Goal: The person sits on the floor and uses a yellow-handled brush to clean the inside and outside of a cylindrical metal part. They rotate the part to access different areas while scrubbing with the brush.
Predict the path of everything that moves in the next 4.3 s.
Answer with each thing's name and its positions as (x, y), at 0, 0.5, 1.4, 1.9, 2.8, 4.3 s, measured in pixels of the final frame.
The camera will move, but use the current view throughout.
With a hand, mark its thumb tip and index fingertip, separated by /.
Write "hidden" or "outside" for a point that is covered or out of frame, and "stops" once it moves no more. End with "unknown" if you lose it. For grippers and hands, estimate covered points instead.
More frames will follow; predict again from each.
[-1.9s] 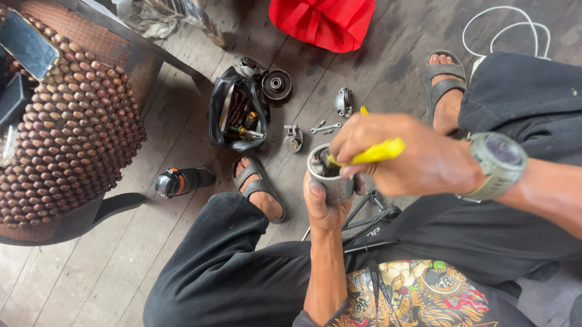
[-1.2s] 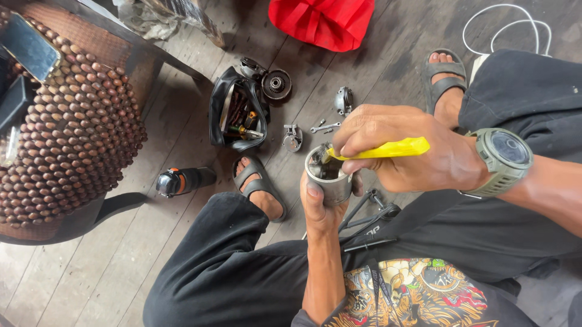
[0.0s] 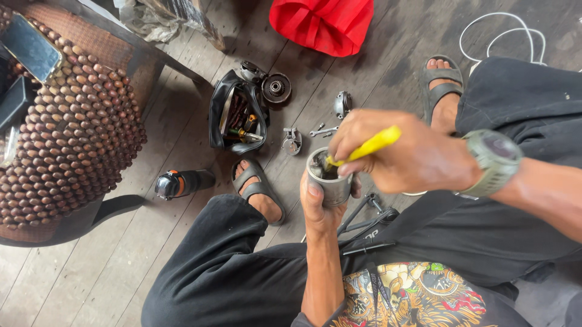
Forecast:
yellow-handled wire brush: (362, 149) (374, 132) (363, 150) (360, 148) (362, 147) (405, 140)
left hand: (315, 188)/(339, 162) (315, 191)/(339, 157) (316, 192)/(335, 163) (316, 192)/(334, 164) (321, 198)/(332, 171) (318, 205)/(317, 160)
right hand: (341, 163)/(341, 160) (345, 147)/(346, 145) (341, 164)/(339, 156) (340, 161)/(339, 156) (342, 166)/(344, 156) (362, 153)/(367, 148)

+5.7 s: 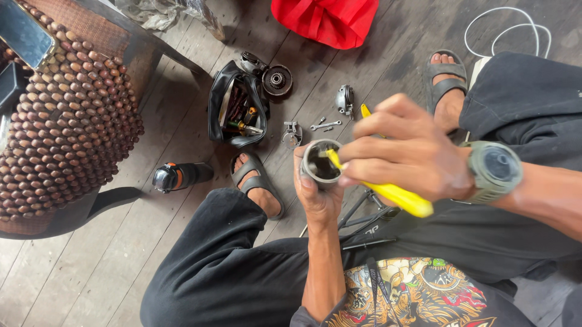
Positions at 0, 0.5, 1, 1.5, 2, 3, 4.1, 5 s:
cylindrical metal piston: (323, 163) (326, 167) (324, 157) (320, 147) (330, 144) (314, 157) (326, 163) (326, 162)
yellow-handled wire brush: (375, 183) (447, 136) (436, 125) (417, 108) (378, 101) (371, 98) (375, 125) (377, 115)
left hand: (305, 180)/(317, 152) (302, 176)/(309, 154) (295, 167)/(309, 141) (295, 157)/(326, 134) (336, 159)/(304, 128) (301, 167)/(292, 132) (296, 156)/(307, 143) (297, 156)/(307, 143)
right hand: (357, 184)/(348, 173) (386, 135)/(404, 127) (378, 127)/(392, 117) (368, 115)/(375, 104) (384, 122)/(354, 86) (366, 97)/(374, 100) (343, 153)/(369, 144) (339, 149)/(367, 144)

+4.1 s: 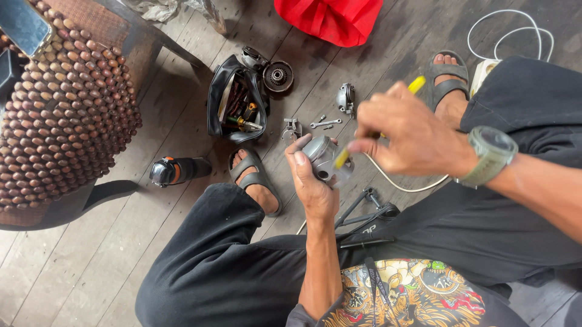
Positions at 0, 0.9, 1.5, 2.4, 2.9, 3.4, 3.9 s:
yellow-handled wire brush: (378, 124) (381, 114) (375, 125) (382, 119) (384, 117) (386, 115) (378, 130)
left hand: (297, 154)/(309, 140) (298, 153)/(308, 141) (298, 153)/(309, 141) (294, 164)/(306, 131) (297, 168)/(306, 132) (296, 165)/(309, 137) (299, 162)/(308, 138)

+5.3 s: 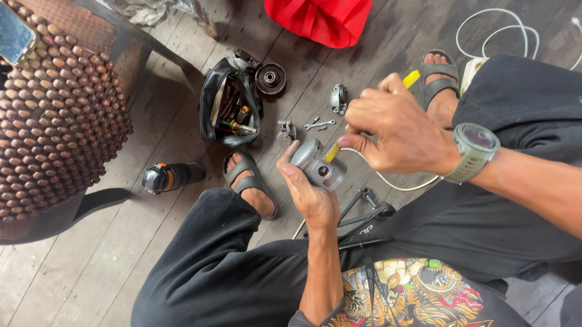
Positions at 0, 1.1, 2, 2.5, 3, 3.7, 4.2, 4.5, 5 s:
yellow-handled wire brush: (371, 117) (380, 105) (376, 114) (377, 112) (373, 120) (369, 138) (372, 136) (370, 143) (372, 137)
left hand: (282, 168)/(300, 142) (287, 166)/(298, 142) (292, 162)/(301, 143) (292, 163)/(302, 143) (282, 166)/(301, 140) (278, 162)/(310, 139) (273, 173)/(307, 143) (291, 167)/(307, 144) (295, 166)/(301, 144)
right hand: (333, 145)/(365, 138) (337, 129)/(370, 127) (334, 142)/(366, 135) (335, 140)/(367, 133) (335, 148)/(365, 142) (334, 169)/(360, 160) (334, 168)/(362, 159) (335, 174)/(360, 166) (335, 168)/(363, 159)

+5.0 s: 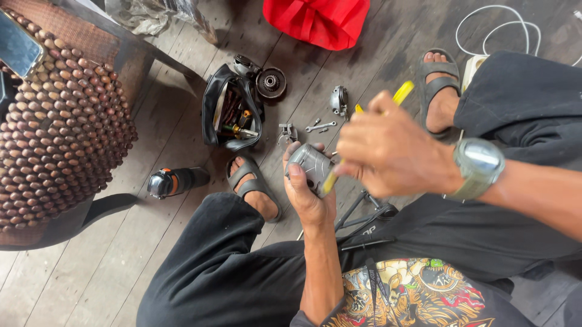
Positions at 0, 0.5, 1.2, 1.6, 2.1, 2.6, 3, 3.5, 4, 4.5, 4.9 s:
cylindrical metal piston: (311, 169) (309, 171) (306, 175) (302, 178) (310, 174) (314, 175) (317, 174) (315, 173) (315, 178) stops
yellow-handled wire brush: (366, 138) (374, 125) (357, 146) (357, 151) (364, 157) (366, 161) (367, 164) (371, 163) (367, 167) (367, 169) (374, 159)
left hand: (293, 169)/(299, 147) (289, 169)/(295, 148) (288, 177)/(295, 153) (285, 182)/(290, 159) (294, 173)/(299, 152) (290, 170)/(302, 151) (295, 171)/(303, 149) (296, 172)/(301, 144) (295, 175)/(300, 149) stops
right hand: (330, 170)/(358, 160) (335, 153)/(363, 147) (324, 177)/(352, 168) (327, 176)/(352, 171) (341, 173)/(359, 171) (351, 171)/(362, 172) (347, 174)/(362, 176) (351, 172)/(366, 173) (343, 178)/(357, 179) (342, 181)/(358, 183) (345, 169)/(361, 173)

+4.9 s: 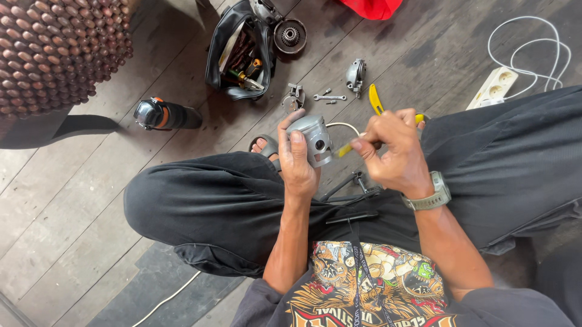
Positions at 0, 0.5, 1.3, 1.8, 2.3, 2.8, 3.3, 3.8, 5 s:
cylindrical metal piston: (311, 141) (309, 139) (310, 140) (310, 140) (313, 140) (307, 102) (300, 92) (335, 40) (348, 30)
yellow-handled wire brush: (381, 134) (370, 140) (375, 141) (380, 138) (381, 133) (382, 95) (375, 73) (425, 20) (430, 29)
left hand: (294, 133)/(303, 111) (291, 138)/(298, 114) (293, 134)/(299, 112) (295, 132)/(299, 112) (300, 139)/(300, 118) (289, 94)/(290, 74) (272, 78)/(283, 65) (311, 18)/(320, 5) (332, 6)/outside
right hand: (349, 139)/(364, 147) (341, 144)/(355, 152) (343, 144)/(360, 154) (348, 141)/(363, 151) (350, 140)/(366, 149) (351, 106)/(370, 114) (342, 87)/(357, 87) (385, 37)/(401, 40) (381, 48)/(404, 54)

